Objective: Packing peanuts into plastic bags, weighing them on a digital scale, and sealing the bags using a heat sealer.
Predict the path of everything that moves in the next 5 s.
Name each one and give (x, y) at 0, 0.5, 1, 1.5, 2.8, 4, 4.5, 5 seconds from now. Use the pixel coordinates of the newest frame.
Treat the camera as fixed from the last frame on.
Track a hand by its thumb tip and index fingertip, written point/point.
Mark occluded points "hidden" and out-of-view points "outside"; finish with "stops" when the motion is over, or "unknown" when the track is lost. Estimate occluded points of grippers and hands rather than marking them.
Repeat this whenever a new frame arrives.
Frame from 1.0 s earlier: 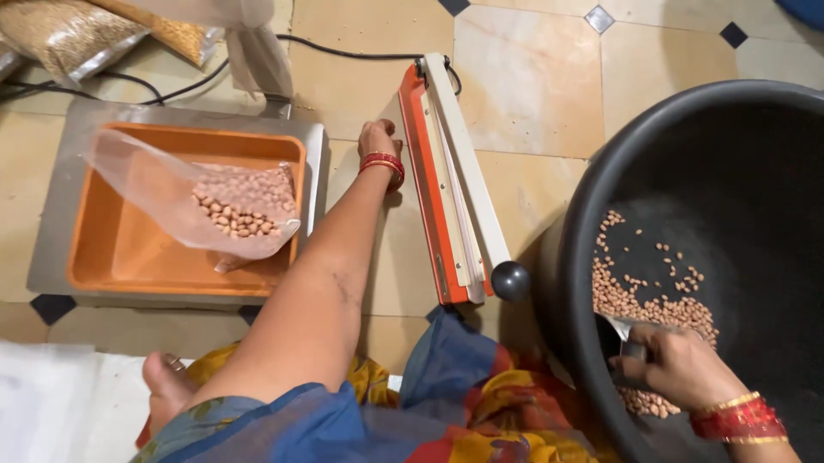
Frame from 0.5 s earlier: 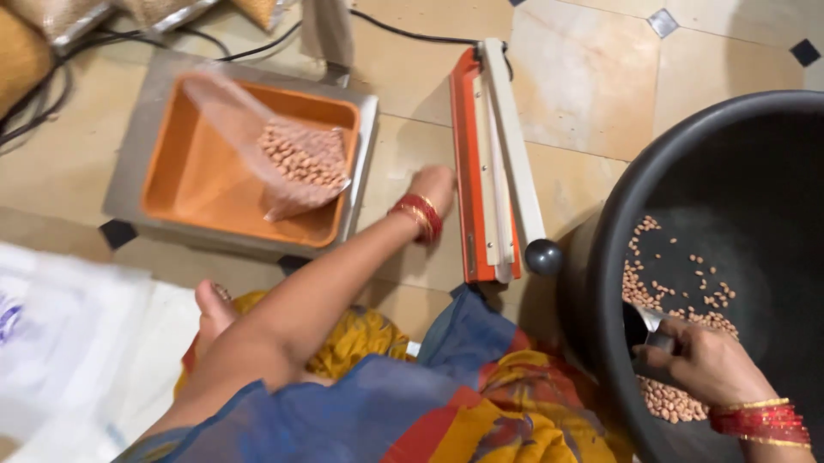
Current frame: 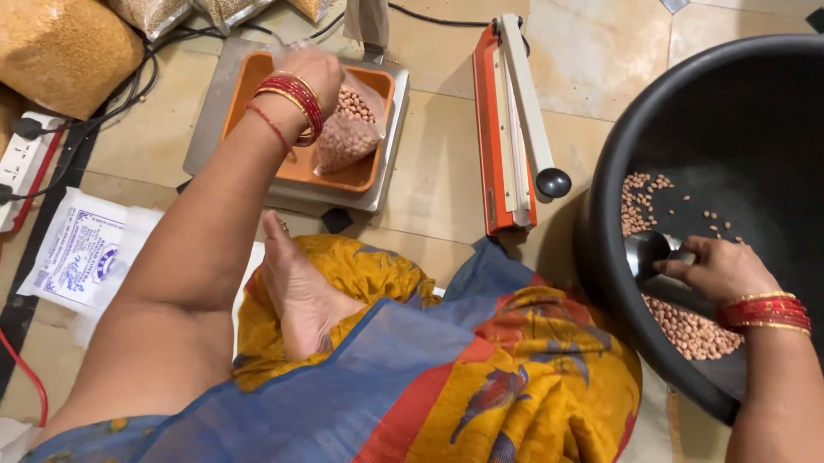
steel mug: (654, 256) (654, 263) (785, 375) (675, 335) (506, 122) (702, 272) (760, 310) (810, 325)
large black plastic tub: (715, 219) (715, 219) outside outside (747, 238) (747, 238) outside outside
clear plastic bag of peanuts: (345, 122) (340, 113) (340, 113) (340, 113) (323, 122) (339, 116) stops
left hand: (328, 81)/(329, 82) (516, 225)/(501, 178) (682, 321)/(694, 233) (681, 355)/(709, 274) (345, 164)/(346, 165) (504, 287)/(509, 252) (645, 255)/(619, 169) (668, 306)/(697, 211)
right hand: (661, 267)/(680, 263) (670, 265)/(691, 258) (714, 343)/(731, 341) (713, 319)/(712, 323) (582, 132)/(593, 136) (699, 276)/(725, 269) (701, 311)/(719, 314) (734, 332)/(746, 315)

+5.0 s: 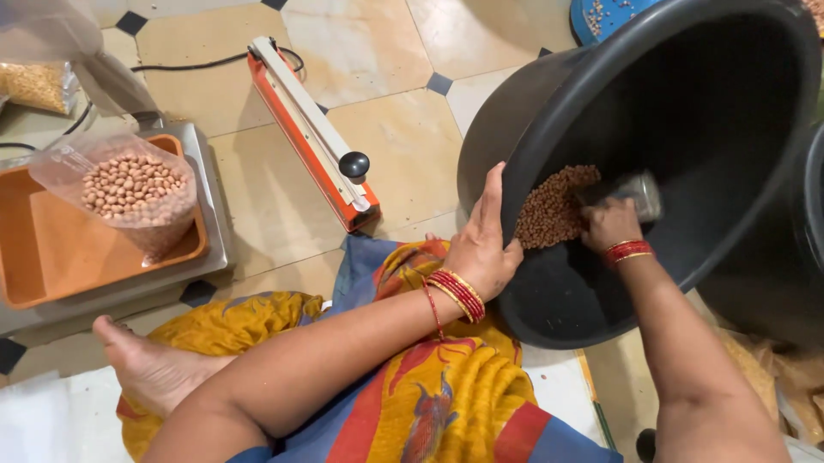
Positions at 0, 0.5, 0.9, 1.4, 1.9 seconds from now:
steel mug: (623, 201) (522, 218) (529, 168) (491, 140) (132, 186)
large black plastic tub: (637, 174) (591, 147) (566, 143) (539, 166) (539, 166)
left hand: (514, 243)/(492, 160) (471, 203)/(422, 139) (445, 200)/(405, 166) (365, 282)/(358, 272) (369, 258)/(360, 247)
right hand: (584, 231)/(585, 215) (542, 211)/(547, 213) (571, 162)/(582, 171) (542, 138)/(550, 132) (154, 230)/(166, 207)

